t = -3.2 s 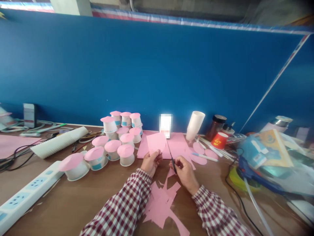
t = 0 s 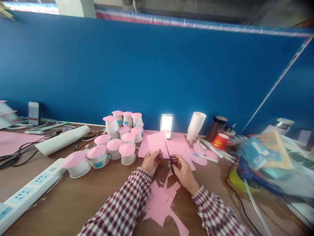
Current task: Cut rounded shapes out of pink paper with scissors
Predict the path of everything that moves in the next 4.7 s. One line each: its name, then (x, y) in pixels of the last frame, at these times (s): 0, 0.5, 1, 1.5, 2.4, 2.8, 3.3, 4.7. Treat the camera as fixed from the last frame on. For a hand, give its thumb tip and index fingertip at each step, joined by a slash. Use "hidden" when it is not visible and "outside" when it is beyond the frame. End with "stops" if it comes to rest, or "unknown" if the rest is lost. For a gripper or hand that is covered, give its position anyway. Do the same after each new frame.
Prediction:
small pink paper piece: (156, 142) (157, 143) (156, 143) (156, 143) (153, 142) (154, 142) (159, 146) (161, 148)

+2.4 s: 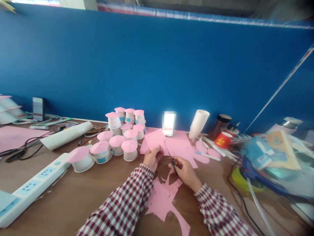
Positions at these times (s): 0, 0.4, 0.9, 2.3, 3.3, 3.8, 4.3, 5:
small pink paper piece: (156, 139) (156, 139) (161, 143) (164, 145) stops
black-handled scissors: (171, 159) (172, 159) (174, 158) (175, 156) stops
left hand: (160, 145)/(159, 147) (162, 145)/(159, 147) (167, 149)/(165, 150) (168, 150)/(165, 150) (168, 150)/(165, 150) (169, 150)/(167, 150) stops
right hand: (169, 165)/(168, 159) (169, 165)/(169, 159) (171, 162)/(171, 158) (172, 160)/(171, 155) stops

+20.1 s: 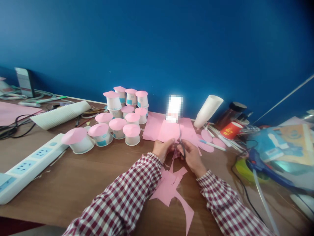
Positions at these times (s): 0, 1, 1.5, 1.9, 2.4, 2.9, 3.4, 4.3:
small pink paper piece: (169, 131) (169, 131) (166, 130) (167, 128) (167, 128) (176, 133) (179, 135) (174, 130)
black-handled scissors: (182, 142) (182, 141) (187, 138) (187, 141) (190, 136) (180, 153) (176, 155) (183, 142)
left hand: (176, 138)/(174, 141) (176, 137)/(173, 141) (172, 135)/(171, 138) (170, 134)/(168, 135) (169, 134)/(166, 135) (176, 141)/(174, 144) (179, 144)/(177, 144) (175, 137)/(171, 137)
right hand: (178, 145)/(176, 141) (180, 144)/(178, 141) (183, 143)/(187, 145) (185, 143)/(186, 142) (189, 142)/(189, 132) (177, 153)/(178, 152) (175, 155)/(175, 154) (182, 144)/(180, 137)

